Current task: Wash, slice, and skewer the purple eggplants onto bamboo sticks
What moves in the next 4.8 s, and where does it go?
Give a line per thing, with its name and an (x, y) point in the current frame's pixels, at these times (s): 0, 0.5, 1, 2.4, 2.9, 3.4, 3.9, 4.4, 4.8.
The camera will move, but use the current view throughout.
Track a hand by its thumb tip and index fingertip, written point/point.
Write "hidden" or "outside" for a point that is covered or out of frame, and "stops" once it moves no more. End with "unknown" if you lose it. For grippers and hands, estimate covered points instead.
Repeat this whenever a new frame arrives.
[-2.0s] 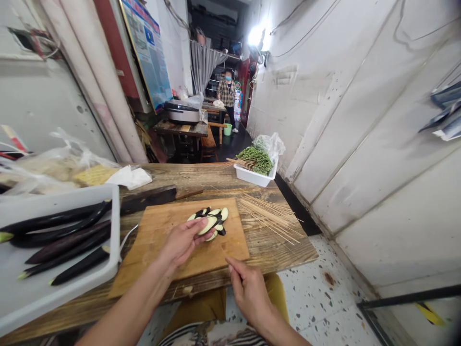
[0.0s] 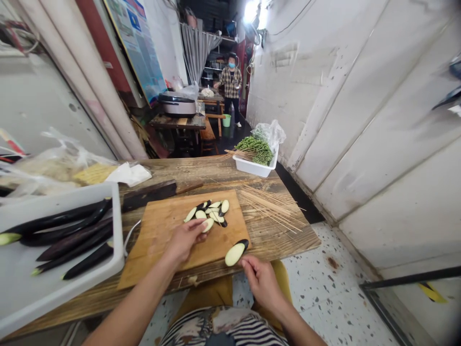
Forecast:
bamboo skewer: (233, 248) (230, 259) (230, 259) (231, 263) (231, 262) (234, 265) stops
oval eggplant slice: (236, 253) (234, 264) (234, 265) (236, 267) (235, 266) (238, 269) stops
left hand: (208, 226)/(207, 221) (199, 220)/(202, 216) (199, 219)/(201, 216) (204, 217)/(205, 214) (204, 215)/(205, 212) (202, 215)/(206, 213) (201, 216)/(205, 213) (203, 216)/(206, 213) (208, 217)/(208, 215)
right hand: (244, 262)/(237, 267) (242, 272)/(236, 283) (243, 272)/(236, 284) (245, 276)/(238, 287) (244, 276)/(236, 285) (247, 279)/(239, 290) stops

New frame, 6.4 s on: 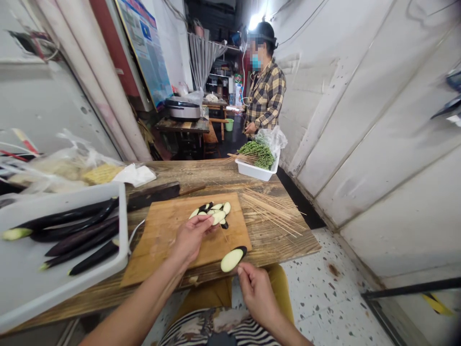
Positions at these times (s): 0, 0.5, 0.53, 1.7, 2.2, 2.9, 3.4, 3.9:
bamboo skewer: (230, 255) (231, 236) (233, 235) (239, 247) (233, 258) stops
oval eggplant slice: (233, 259) (232, 238) (233, 238) (241, 254) (236, 265) stops
small oval eggplant slice: (218, 217) (228, 224) (229, 224) (235, 240) (229, 250) stops
left hand: (216, 219)/(212, 217) (223, 224)/(223, 221) (222, 224)/(222, 219) (214, 218)/(213, 212) (209, 217)/(207, 216) stops
right hand: (239, 268)/(230, 276) (238, 247)/(230, 252) (239, 247)/(232, 252) (247, 263)/(240, 269) (244, 273)/(235, 280) stops

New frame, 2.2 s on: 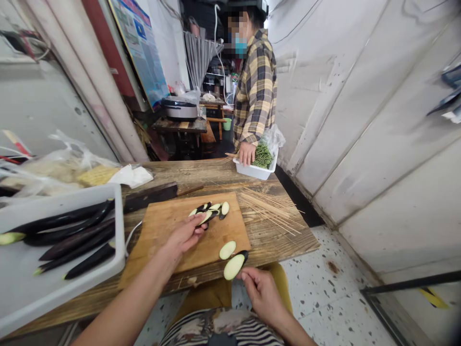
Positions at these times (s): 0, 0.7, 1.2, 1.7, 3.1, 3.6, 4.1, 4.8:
bamboo skewer: (231, 258) (231, 258) (231, 258) (232, 259) (234, 245) (237, 228) (236, 228) (247, 230)
oval eggplant slice: (235, 265) (235, 266) (235, 266) (235, 267) (236, 252) (238, 233) (235, 232) (246, 235)
small oval eggplant slice: (228, 250) (227, 250) (227, 251) (228, 251) (231, 237) (235, 219) (235, 220) (245, 224)
long oval eggplant slice: (205, 218) (206, 217) (206, 216) (207, 217) (227, 228) (231, 209) (232, 209) (242, 216)
left hand: (206, 217)/(204, 216) (205, 216)/(204, 215) (207, 216)/(206, 214) (209, 217)/(207, 216) (229, 226)/(225, 227) (244, 245)/(246, 243) (245, 246)/(243, 239) (188, 219)/(192, 215)
right hand: (242, 273)/(233, 280) (243, 274)/(235, 284) (243, 275)/(234, 283) (244, 274)/(235, 283) (242, 263)/(233, 267) (243, 246)/(235, 249) (239, 249)/(230, 253) (250, 247)/(245, 253)

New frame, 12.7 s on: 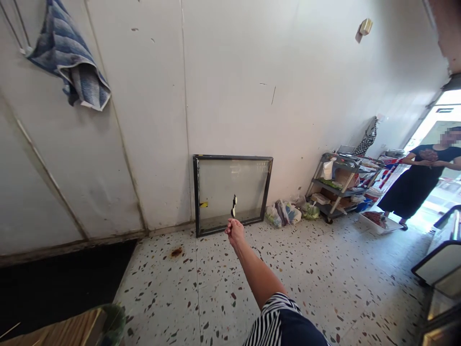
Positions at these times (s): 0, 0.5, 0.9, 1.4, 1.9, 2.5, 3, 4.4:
bamboo skewer: (233, 211) (225, 209) outside hidden hidden hidden hidden hidden
oval eggplant slice: (233, 213) (225, 211) outside hidden hidden hidden hidden hidden
small oval eggplant slice: (234, 208) (225, 205) outside hidden hidden hidden hidden hidden
long oval eggplant slice: (235, 203) (226, 200) outside hidden hidden hidden hidden hidden
oval eggplant slice: (235, 198) (227, 194) outside hidden hidden hidden hidden hidden

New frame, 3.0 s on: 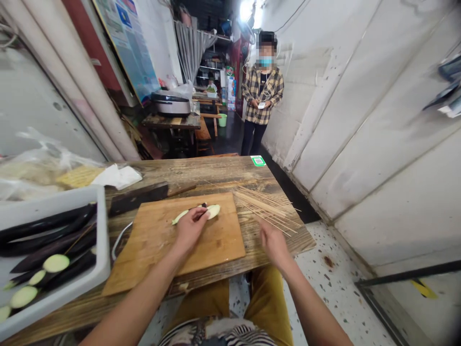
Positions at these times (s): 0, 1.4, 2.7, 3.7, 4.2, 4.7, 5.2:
bamboo skewer: (258, 218) (212, 248) (217, 246) (214, 245) (219, 246) (221, 243) (230, 237)
oval eggplant slice: (212, 211) (192, 220) (205, 222) (207, 227) (216, 238) (222, 248) (233, 247)
left hand: (208, 213)/(207, 211) (190, 222)/(192, 217) (203, 224)/(203, 221) (206, 228)/(207, 223) (215, 237)/(214, 234) (220, 246)/(217, 243) (203, 219)/(207, 213)
right hand: (264, 231)/(255, 220) (232, 274)/(224, 259) (225, 262)/(216, 251) (217, 258)/(211, 263) (216, 248)/(213, 256) (224, 259)/(222, 272) (236, 254)/(232, 264)

